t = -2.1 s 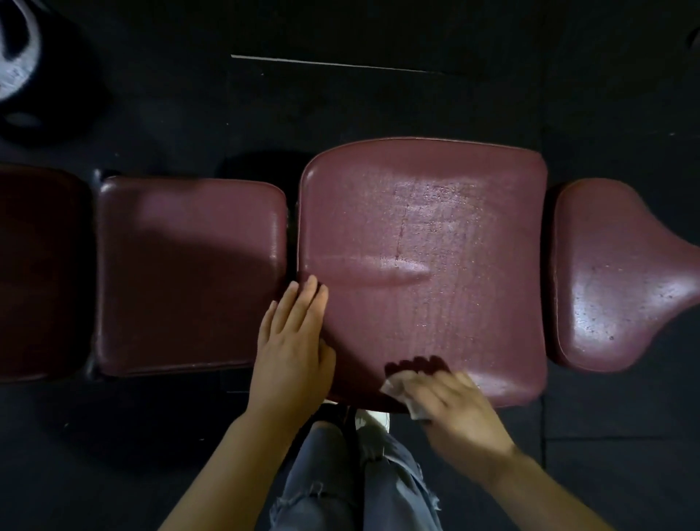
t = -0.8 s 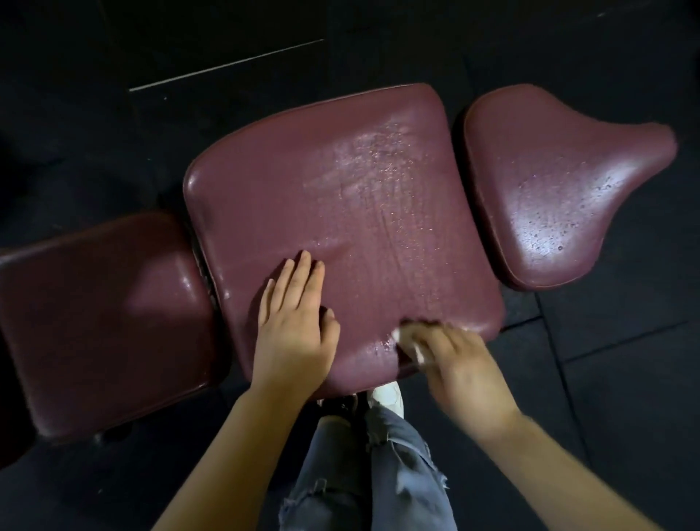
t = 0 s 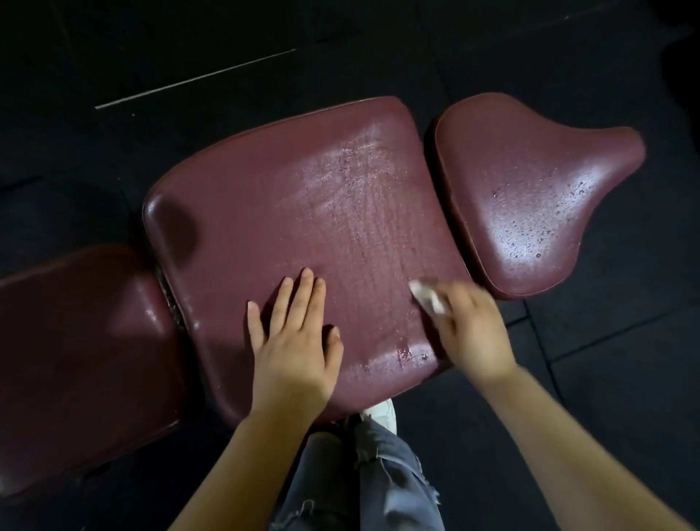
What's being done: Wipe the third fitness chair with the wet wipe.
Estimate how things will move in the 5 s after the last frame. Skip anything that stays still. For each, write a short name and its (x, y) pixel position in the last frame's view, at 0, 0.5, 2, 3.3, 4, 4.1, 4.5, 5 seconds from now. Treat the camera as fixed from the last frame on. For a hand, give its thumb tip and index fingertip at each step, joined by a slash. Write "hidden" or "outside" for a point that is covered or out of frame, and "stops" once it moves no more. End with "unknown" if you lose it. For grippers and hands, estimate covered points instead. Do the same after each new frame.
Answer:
white wet wipe: (429, 298) (470, 311) (570, 237) (593, 175) (553, 96) (535, 96) (451, 109) (433, 142)
left hand: (331, 327)/(318, 281) (332, 330)/(318, 282) (431, 304)/(422, 253) (577, 201)/(560, 168) (475, 212)/(461, 174) (466, 216)/(450, 172) (458, 228)/(447, 175) (455, 238)/(449, 192)
right hand: (429, 297)/(429, 293) (468, 312)/(475, 311) (571, 238)/(575, 243) (616, 171)/(599, 143) (559, 100)/(560, 101) (546, 93)/(546, 100) (465, 124)/(459, 123) (457, 179)/(450, 171)

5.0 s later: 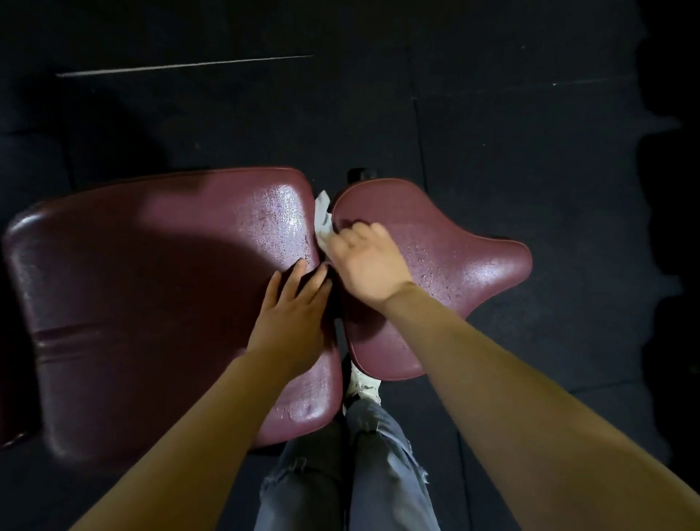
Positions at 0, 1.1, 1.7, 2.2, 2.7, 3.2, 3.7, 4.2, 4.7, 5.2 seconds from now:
white wet wipe: (324, 221) (366, 256) (395, 270) (488, 280) (469, 312) (359, 356) (345, 343) (391, 370) (381, 193) (401, 189)
left hand: (322, 319)/(331, 271) (319, 330)/(329, 287) (328, 342)/(334, 297) (342, 381)/(352, 333) (341, 391)/(351, 342) (332, 387)/(348, 340) (311, 355)/(330, 315) (332, 346)/(341, 297) (333, 351)/(342, 301) (341, 348)/(345, 298)
right hand: (340, 261)/(336, 252) (371, 301)/(366, 294) (395, 318)/(393, 316) (483, 318)/(477, 322) (480, 345)/(475, 349) (377, 395)/(364, 378) (359, 349)/(355, 343) (428, 390)/(408, 366) (393, 200)/(401, 190) (424, 184)/(428, 182)

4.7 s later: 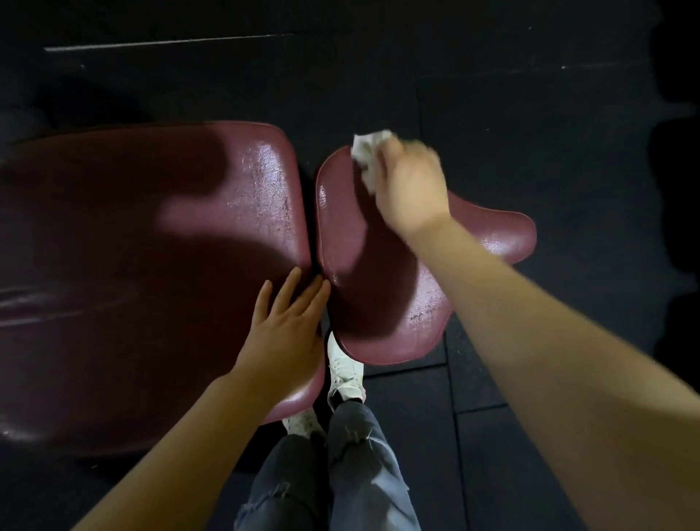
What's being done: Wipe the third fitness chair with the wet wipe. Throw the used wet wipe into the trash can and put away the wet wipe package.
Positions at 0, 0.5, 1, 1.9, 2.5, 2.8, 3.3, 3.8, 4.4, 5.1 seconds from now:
white wet wipe: (370, 154) (389, 152) (394, 229) (493, 223) (511, 219) (503, 282) (373, 183) outside outside outside
left hand: (314, 329)/(325, 275) (322, 325)/(328, 270) (316, 321)/(327, 270) (311, 324)/(325, 270) (319, 328)/(325, 273) (319, 361)/(323, 296) outside unknown
right hand: (382, 161)/(392, 153) (417, 146)/(421, 145) (426, 228)/(428, 231) (505, 251)/(501, 254) (550, 216)/(544, 214) (552, 289)/(538, 293) (440, 251)/(441, 262) unknown

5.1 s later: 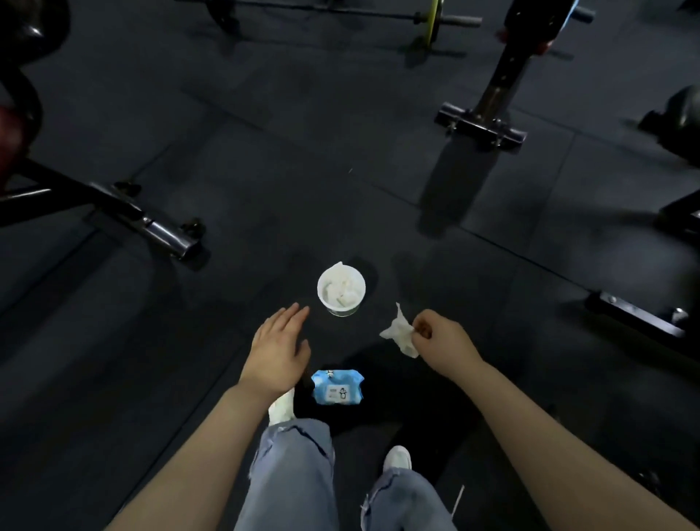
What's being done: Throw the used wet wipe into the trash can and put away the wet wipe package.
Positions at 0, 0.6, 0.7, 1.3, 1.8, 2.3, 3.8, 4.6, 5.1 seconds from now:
white wet wipe: (400, 333) (348, 283) (345, 280) (341, 282) (341, 282) (341, 282) hidden hidden hidden
white plastic trash bucket: (341, 289) (341, 289) (341, 289) (341, 289) (341, 289) (341, 294) (351, 336) (354, 346) (383, 360)
blue penguin wet wipe package: (337, 388) (337, 388) (337, 388) (337, 388) (337, 388) (339, 385) (349, 395) (357, 404) (345, 458)
left hand: (302, 340)/(303, 305) (294, 257)/(310, 239) (294, 255)/(309, 239) (303, 300)/(317, 288) (327, 323)/(339, 304) (341, 318)/(349, 314) (329, 351)/(338, 354) (331, 357)/(341, 361) (345, 367)/(360, 380)
right hand: (416, 333)/(415, 335) (344, 255)/(345, 256) (338, 259)/(346, 254) (346, 326)/(354, 324) (338, 372)/(345, 366) (336, 388)/(341, 371) (350, 409)/(357, 400) (343, 400)/(359, 399) (347, 455)/(366, 466)

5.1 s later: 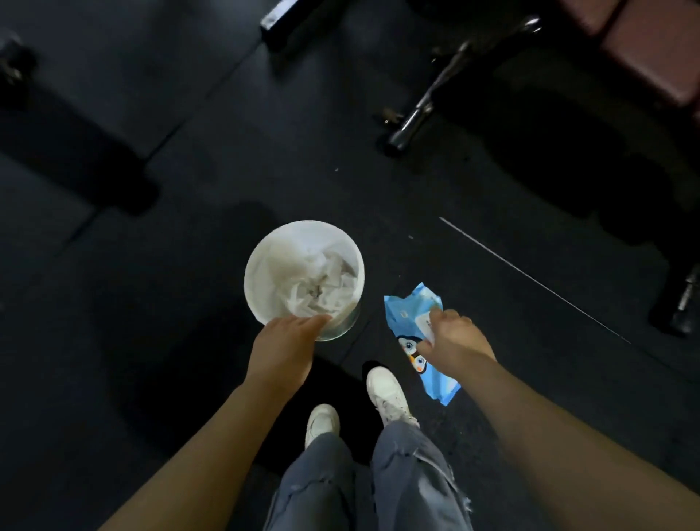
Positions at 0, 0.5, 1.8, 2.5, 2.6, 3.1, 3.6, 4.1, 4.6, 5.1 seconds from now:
white plastic trash bucket: (305, 280) outside hidden outside outside outside outside outside outside outside
blue penguin wet wipe package: (424, 343) outside hidden outside outside outside outside outside outside outside
left hand: (308, 339)/(329, 315) (659, 416)/(699, 414) outside outside outside outside outside outside outside outside
right hand: (424, 340)/(435, 315) outside unknown

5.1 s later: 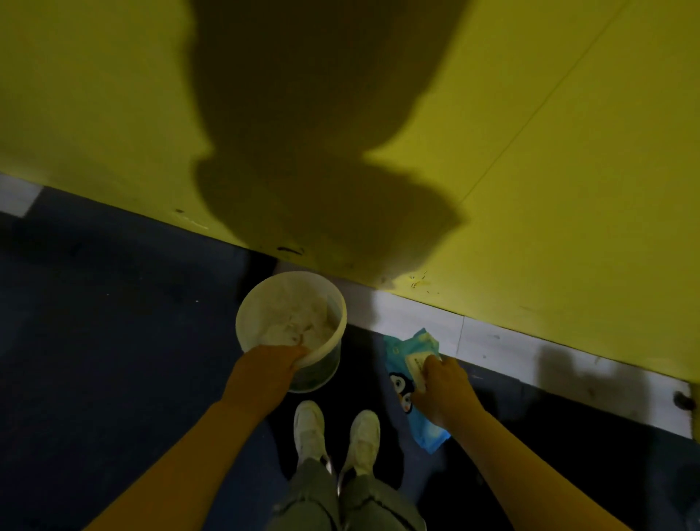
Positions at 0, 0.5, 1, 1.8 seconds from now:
white plastic trash bucket: (292, 327) (308, 303) (319, 291) (319, 289)
blue penguin wet wipe package: (417, 388) (384, 337) (373, 311) (378, 309)
left hand: (297, 356)/(311, 343) (314, 323)/(319, 318) (325, 319)/(325, 315) (305, 336)/(312, 321)
right hand: (407, 393)/(426, 372) (380, 345)/(393, 330) (380, 329)/(378, 312) (371, 335)/(376, 310)

